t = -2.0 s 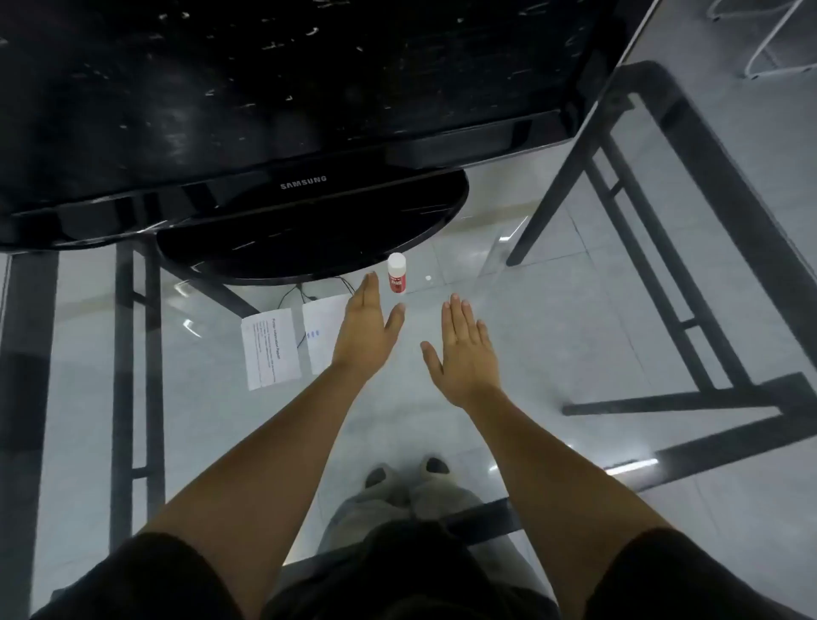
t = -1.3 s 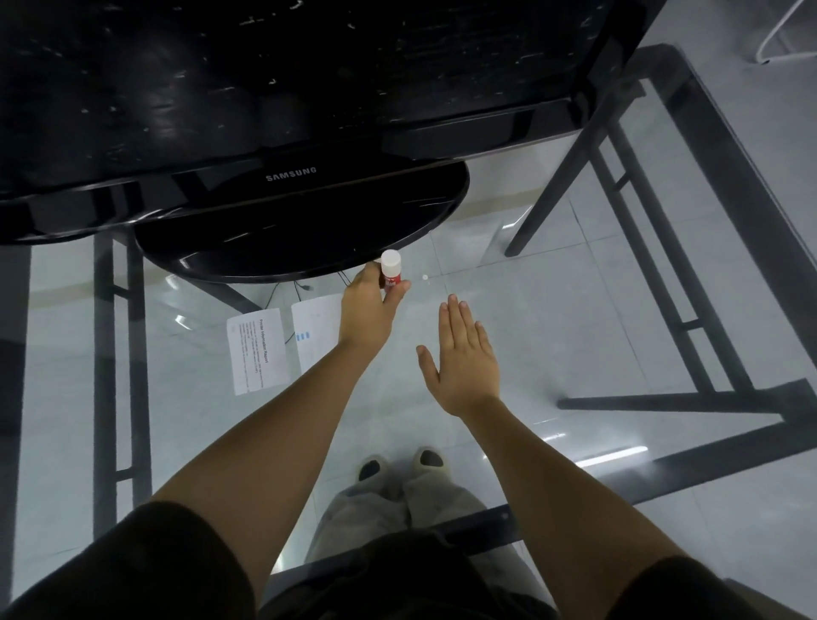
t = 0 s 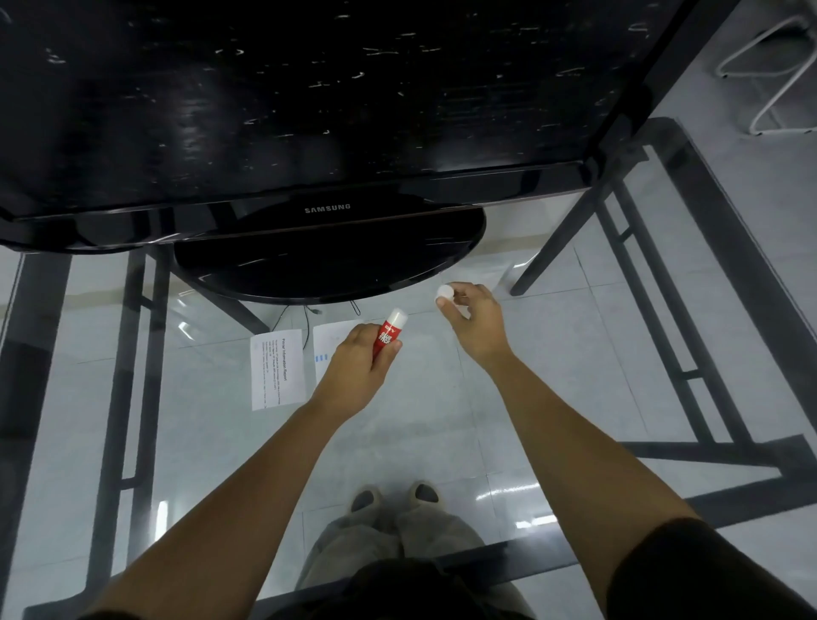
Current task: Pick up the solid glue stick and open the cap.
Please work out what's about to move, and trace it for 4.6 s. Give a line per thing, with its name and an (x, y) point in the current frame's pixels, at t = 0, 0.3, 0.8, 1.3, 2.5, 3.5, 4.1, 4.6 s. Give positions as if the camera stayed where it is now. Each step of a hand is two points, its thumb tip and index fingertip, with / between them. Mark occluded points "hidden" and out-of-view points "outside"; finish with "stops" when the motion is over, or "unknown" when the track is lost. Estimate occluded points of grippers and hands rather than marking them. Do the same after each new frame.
left hand: (395, 338)/(386, 336) (388, 340)/(378, 341) (389, 337)/(382, 321) (392, 338)/(365, 330) (374, 353)/(366, 346) (354, 336)/(372, 336) (353, 343)/(363, 333) (350, 343)/(356, 331)
right hand: (440, 297)/(445, 291) (440, 314)/(445, 299) (449, 318)/(464, 292) (405, 316)/(402, 309) (397, 309)/(393, 325) (395, 308)/(394, 321) (391, 309)/(390, 318) (384, 307)/(382, 318)

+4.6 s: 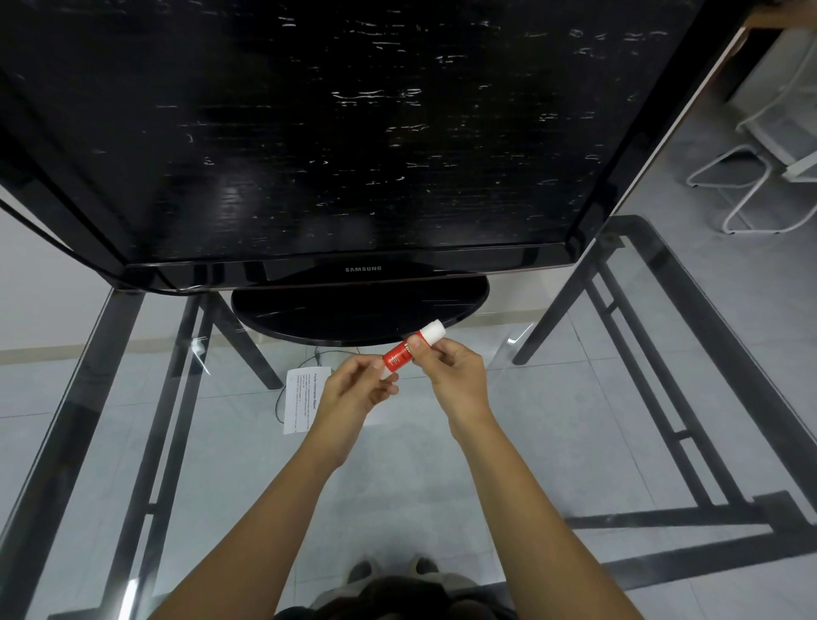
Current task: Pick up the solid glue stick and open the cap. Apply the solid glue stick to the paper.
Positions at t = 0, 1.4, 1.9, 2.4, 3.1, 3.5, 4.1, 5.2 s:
red and white glue stick: (411, 350) (339, 356) (345, 390) (351, 420) (377, 431) (377, 417) (376, 420) (376, 402)
paper slip with blue marks and red lines: hidden (374, 393) (402, 409) stops
left hand: (382, 364)/(386, 357) (322, 376)/(320, 366) (326, 405)/(330, 397) (335, 412)/(337, 406) (389, 438)/(381, 422) (392, 428)/(384, 414) (391, 429)/(381, 414) (390, 411)/(381, 398)
right hand: (411, 336)/(408, 346) (388, 418)/(391, 382) (419, 432)/(419, 397) stops

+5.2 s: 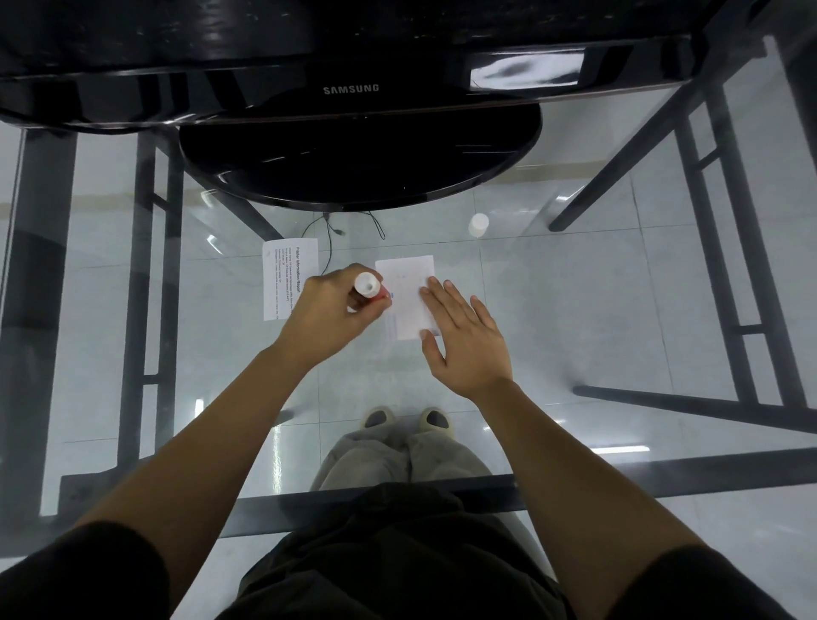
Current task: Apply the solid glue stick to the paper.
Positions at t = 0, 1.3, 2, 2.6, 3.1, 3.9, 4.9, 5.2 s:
red and white glue stick: (371, 289) (370, 254) (388, 257) (400, 264) (398, 249) (415, 248) stops
left hand: (390, 302)/(379, 284) (388, 267)/(378, 252) (403, 272)/(393, 256) (412, 278)/(405, 262) (411, 261)/(402, 245) (427, 263)/(420, 247) (425, 269)/(416, 251) (428, 268)/(417, 253)
right hand: (424, 330)/(428, 287) (422, 328)/(428, 286) (421, 328)/(427, 285) (423, 329)/(428, 287) (422, 328)/(428, 289) (422, 328)/(422, 299) (428, 358)/(432, 316) (436, 375)/(434, 327)

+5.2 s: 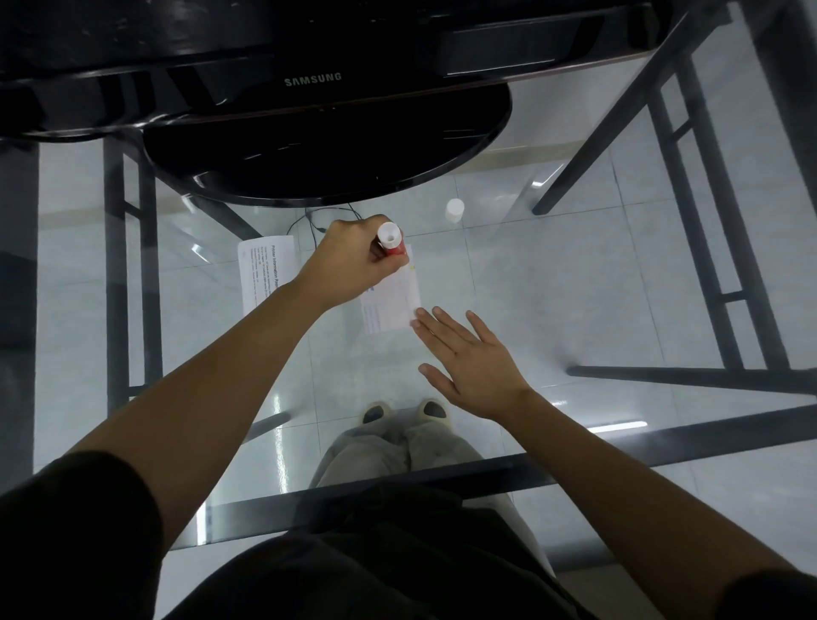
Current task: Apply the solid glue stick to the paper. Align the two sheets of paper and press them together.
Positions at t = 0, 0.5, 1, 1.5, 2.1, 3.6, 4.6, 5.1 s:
red and white glue stick: (391, 240) (393, 281) (375, 244) (387, 243) (390, 252) (431, 199) stops
paper slip with blue marks and red lines: (389, 293) (389, 293) (389, 293) (389, 293) (389, 293) (389, 293) (438, 279) (415, 273)
paper slip with black printed text: (267, 271) (267, 271) (267, 271) (267, 271) (267, 271) (267, 271) (353, 290) (356, 307)
left hand: (405, 256)/(393, 242) (407, 301)/(404, 281) (389, 264)/(384, 246) (401, 268)/(398, 248) (403, 269)/(397, 250) (383, 233)/(370, 184) (367, 320)/(352, 288) (355, 259)/(361, 271)
right hand: (421, 364)/(417, 316) (417, 368)/(415, 317) (417, 364)/(416, 317) (416, 366)/(416, 317) (415, 363)/(415, 315) (456, 275)/(485, 237) (424, 305)/(459, 271) (427, 307)/(425, 263)

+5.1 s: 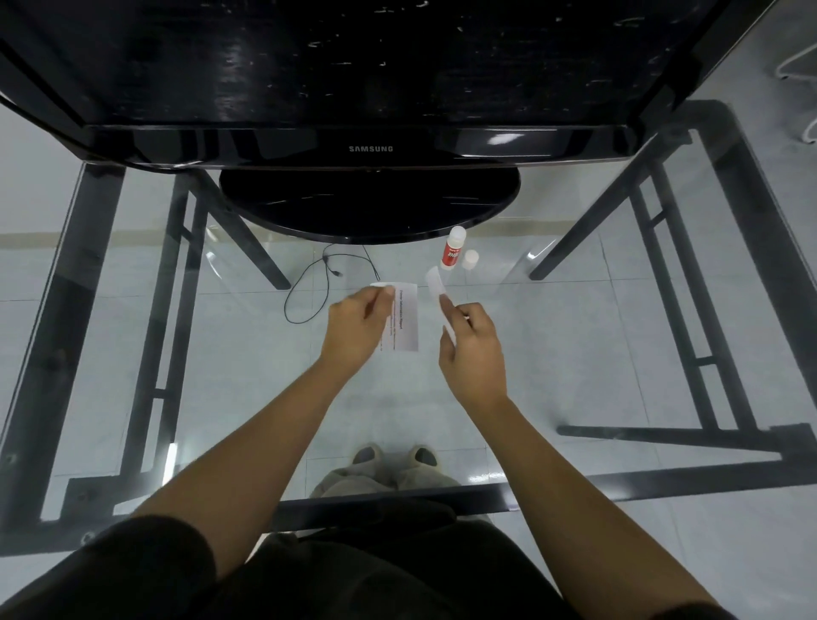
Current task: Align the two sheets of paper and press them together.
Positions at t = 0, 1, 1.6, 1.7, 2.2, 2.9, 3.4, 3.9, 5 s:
paper slip with blue marks and red lines: (440, 300) (395, 304) (396, 312) stops
left hand: (392, 285)/(393, 298) (374, 292)/(370, 278) (367, 302)/(366, 287) (367, 303)/(365, 288) (370, 308)/(365, 291) (372, 315)/(365, 285) (378, 322)/(372, 283) (390, 341)/(373, 287) (364, 345)/(378, 303)
right hand: (444, 334)/(445, 296) (411, 311)/(414, 290) (406, 314)/(414, 296) (406, 316)/(414, 298) (406, 318)/(412, 299) (404, 320)/(410, 285) (405, 328)/(405, 289) (396, 340)/(404, 291) (397, 344)/(404, 290)

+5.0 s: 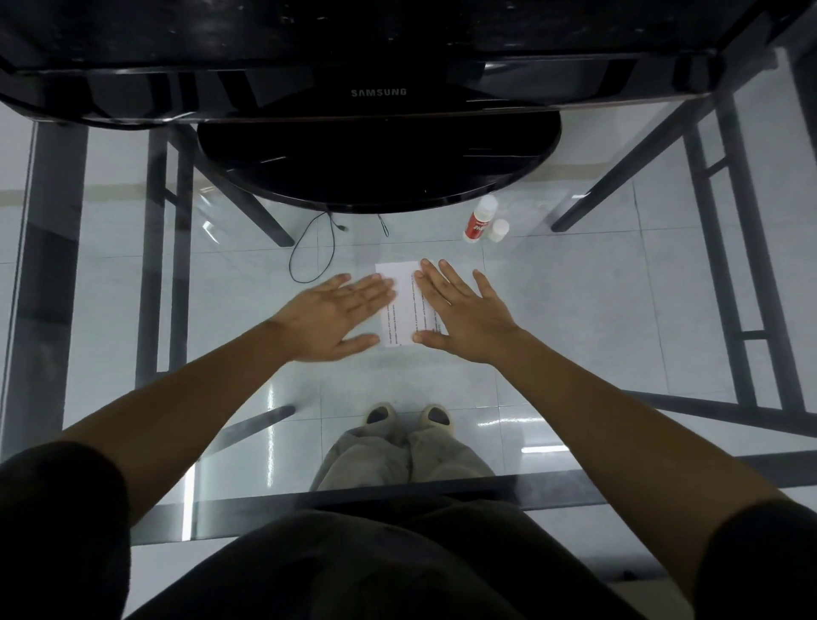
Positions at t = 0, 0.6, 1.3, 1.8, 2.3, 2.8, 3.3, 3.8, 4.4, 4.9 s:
left hand: (377, 336)/(391, 286) (387, 325)/(396, 271) (388, 326)/(386, 277) (394, 309)/(395, 266) (396, 299)/(390, 258) (394, 313)/(381, 271) stops
right hand: (414, 331)/(421, 268) (413, 333)/(422, 267) (413, 332)/(422, 267) (413, 331)/(423, 267) (413, 332)/(422, 266) (408, 347)/(410, 299) (427, 355)/(437, 304) (416, 368)/(422, 316) (421, 356)/(421, 308) (405, 332)/(404, 285)

